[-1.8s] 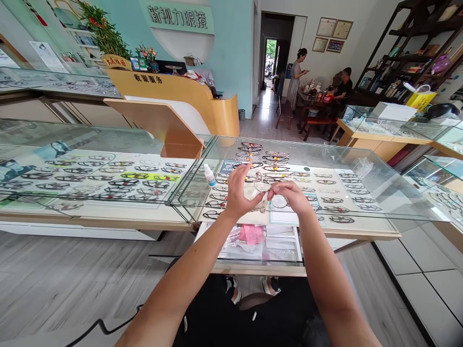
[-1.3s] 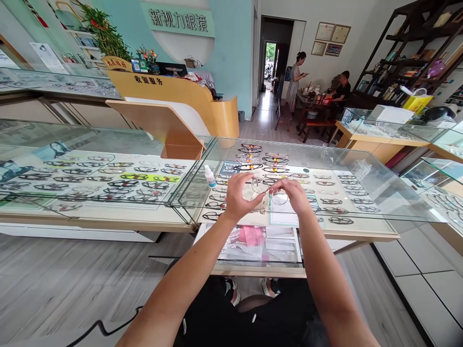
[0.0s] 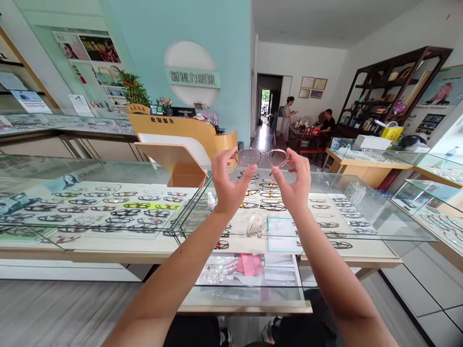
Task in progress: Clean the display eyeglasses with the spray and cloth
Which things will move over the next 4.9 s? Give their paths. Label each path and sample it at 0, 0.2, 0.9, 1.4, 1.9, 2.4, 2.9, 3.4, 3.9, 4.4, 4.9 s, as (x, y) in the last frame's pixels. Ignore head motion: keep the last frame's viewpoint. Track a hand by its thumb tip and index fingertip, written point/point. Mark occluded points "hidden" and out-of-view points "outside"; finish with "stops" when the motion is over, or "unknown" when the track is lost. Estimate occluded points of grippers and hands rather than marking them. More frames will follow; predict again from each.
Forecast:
thin metal-framed eyeglasses: (263, 157) (268, 131) (269, 120) (267, 124) (262, 127) (266, 130) (265, 135) (266, 148) (258, 179) (252, 194) (253, 198)
left hand: (255, 167)/(239, 149) (259, 144)/(237, 117) (259, 135)/(226, 109) (258, 139)/(223, 111) (247, 142)/(222, 120) (255, 141)/(228, 121) (253, 147)/(229, 127) (259, 162)/(232, 137) (250, 187)/(233, 172) (246, 204)/(233, 193) (246, 205)/(235, 194)
right hand: (274, 169)/(285, 150) (282, 146)/(299, 121) (290, 138)/(304, 117) (287, 143)/(301, 120) (278, 141)/(298, 111) (285, 145)/(300, 124) (281, 148)/(298, 126) (282, 164)/(302, 136) (285, 177)/(281, 167) (272, 195)/(269, 189) (272, 197)/(267, 193)

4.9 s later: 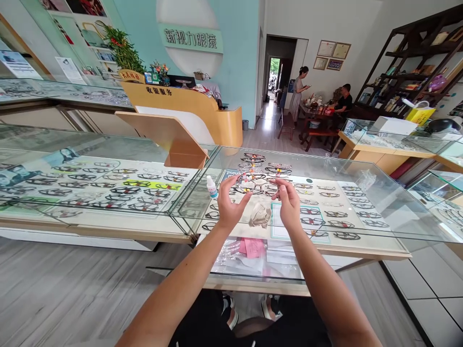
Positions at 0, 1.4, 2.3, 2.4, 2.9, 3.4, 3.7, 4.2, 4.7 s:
thin metal-framed eyeglasses: (258, 186) (263, 192) (259, 192) (258, 192) (260, 189) (257, 189) (258, 189) (259, 187) (257, 176)
left hand: (250, 194)/(237, 180) (259, 200)/(254, 186) (256, 197)/(244, 177) (256, 197)/(244, 176) (262, 196)/(261, 195) (256, 191)/(255, 191) (259, 194)/(256, 195) (258, 193)/(255, 194) (250, 178)/(250, 179)
right hand: (282, 186)/(275, 181) (270, 195)/(266, 196) (264, 198)/(259, 200) (263, 198)/(258, 202) (264, 195)/(260, 193) (264, 196)/(262, 194) (262, 196)/(261, 199) (262, 197)/(263, 199) (261, 198)/(263, 210)

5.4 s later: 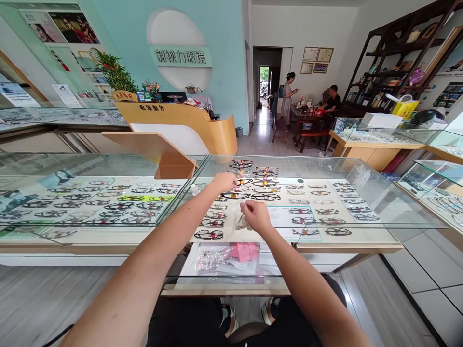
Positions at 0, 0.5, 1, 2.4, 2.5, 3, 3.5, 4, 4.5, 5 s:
thin metal-framed eyeglasses: (242, 182) (244, 181) (244, 181) (243, 190) (243, 190) (240, 179) (242, 176) (245, 177) (244, 179) (241, 194)
left hand: (235, 187)/(236, 187) (239, 181)/(239, 181) (237, 179)/(239, 180) (236, 187)/(234, 195) (237, 187)/(235, 195) (241, 178)/(241, 180) (242, 174)/(242, 175) (245, 177)/(246, 177) (246, 178)/(247, 178) (231, 189)/(234, 195)
right hand: (242, 204)/(247, 215) (240, 205)/(243, 217) (241, 205)/(243, 217) (250, 195)/(253, 192) (250, 195)/(253, 193) (254, 191)/(260, 192) (248, 194)/(246, 200) (249, 193)/(247, 199) (250, 192)/(248, 201) (248, 195)/(249, 187)

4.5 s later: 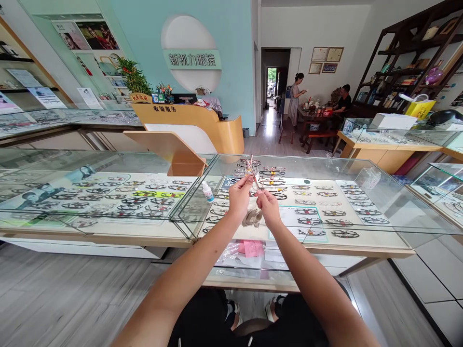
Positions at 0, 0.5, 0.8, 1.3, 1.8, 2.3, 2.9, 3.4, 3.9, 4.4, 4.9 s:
thin metal-framed eyeglasses: (252, 176) (249, 192) (248, 192) (251, 193) (247, 184) (248, 186) hidden hidden hidden hidden hidden
black-framed eyeglasses: hidden (247, 179) (247, 179) (247, 179) (247, 179) (247, 179) (250, 176) (252, 170) (242, 190) (245, 195) (245, 189)
left hand: (254, 176)/(255, 176) (240, 186)/(241, 192) (239, 188)/(240, 193) (242, 189)/(242, 195) (240, 181)/(242, 183) (243, 187)/(243, 187) (245, 179)/(246, 177) (252, 172)/(250, 172) (247, 191)/(246, 192) (253, 198)/(252, 198) (244, 191)/(244, 191)
right hand: (258, 190)/(256, 198) (256, 192)/(256, 185) (252, 195)/(255, 188) (254, 193)/(258, 191) (260, 191)/(266, 205) (259, 191)/(262, 206) (259, 190)/(258, 203) (262, 189)/(262, 201) (263, 191)/(265, 203) (258, 198)/(258, 198) (266, 194)/(266, 198)

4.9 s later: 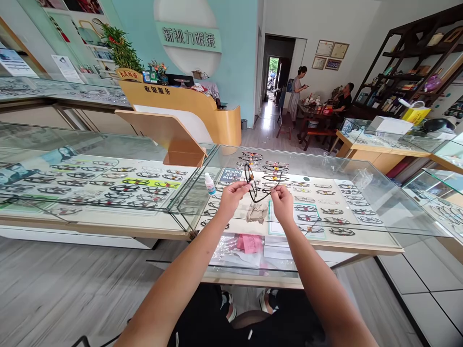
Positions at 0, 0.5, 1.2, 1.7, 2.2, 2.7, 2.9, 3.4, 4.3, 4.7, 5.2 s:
black-framed eyeglasses: (258, 184) (252, 182) (257, 184) (260, 185) (264, 186) (273, 184) (272, 184) (274, 183) (249, 198) (251, 198) (269, 190)
small white spray bottle: (210, 184) (210, 184) (210, 184) (210, 184) (210, 184) (208, 184) (209, 183) (220, 182) (235, 193) (237, 193) (250, 201)
left hand: (251, 186)/(249, 186) (248, 184)/(246, 184) (253, 188)/(252, 187) (256, 192)/(255, 191) (258, 192)/(259, 194) (215, 180)/(203, 174) (218, 184)/(206, 178) (227, 180)/(227, 183) (242, 186)/(240, 201) (242, 186)/(241, 201) (257, 196)/(248, 208)
right hand: (272, 190)/(272, 194) (266, 194)/(262, 196) (265, 196)/(268, 181) (267, 194)/(266, 186) (257, 197)/(257, 190) (268, 191)/(264, 187) (269, 192)/(264, 189) (270, 192)/(265, 187) (251, 204)/(242, 207) (252, 203)/(242, 205) (268, 189)/(257, 190)

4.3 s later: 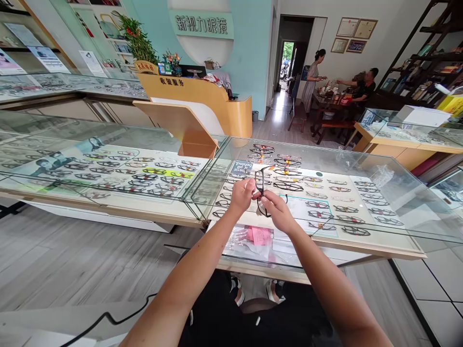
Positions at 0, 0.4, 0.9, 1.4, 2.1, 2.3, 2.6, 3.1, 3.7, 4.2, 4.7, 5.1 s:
black-framed eyeglasses: (261, 192) (263, 192) (281, 184) (267, 188) (286, 179) (290, 178) (290, 179) (289, 180) (287, 180) (285, 181) (271, 188) (267, 192)
small white spray bottle: (247, 186) (248, 186) (261, 194) (248, 184) (228, 172) (225, 173) stops
beige cleaning cloth: (263, 207) (263, 207) (263, 207) (263, 207) (263, 207) (263, 207) (263, 207) (263, 207) (269, 206) (269, 200) (262, 194) (260, 189)
left hand: (253, 179)/(251, 194) (254, 179)/(252, 194) (268, 189)/(258, 201) (252, 178)/(251, 194) (235, 177)/(230, 171) (233, 178)/(227, 171) (227, 177)/(222, 169) (248, 180)/(246, 171) (265, 200)/(268, 197) (264, 187)/(261, 181) (255, 176)/(259, 178) (259, 179)/(250, 179)
right hand: (262, 197)/(253, 200) (263, 197)/(253, 198) (281, 183)/(268, 183) (267, 192)/(260, 197) (286, 182)/(277, 183) (290, 180)/(282, 181) (289, 181)/(281, 181) (289, 182)/(281, 183) (287, 182)/(278, 183) (285, 183)/(277, 183) (272, 191)/(264, 197) (265, 196)/(257, 201)

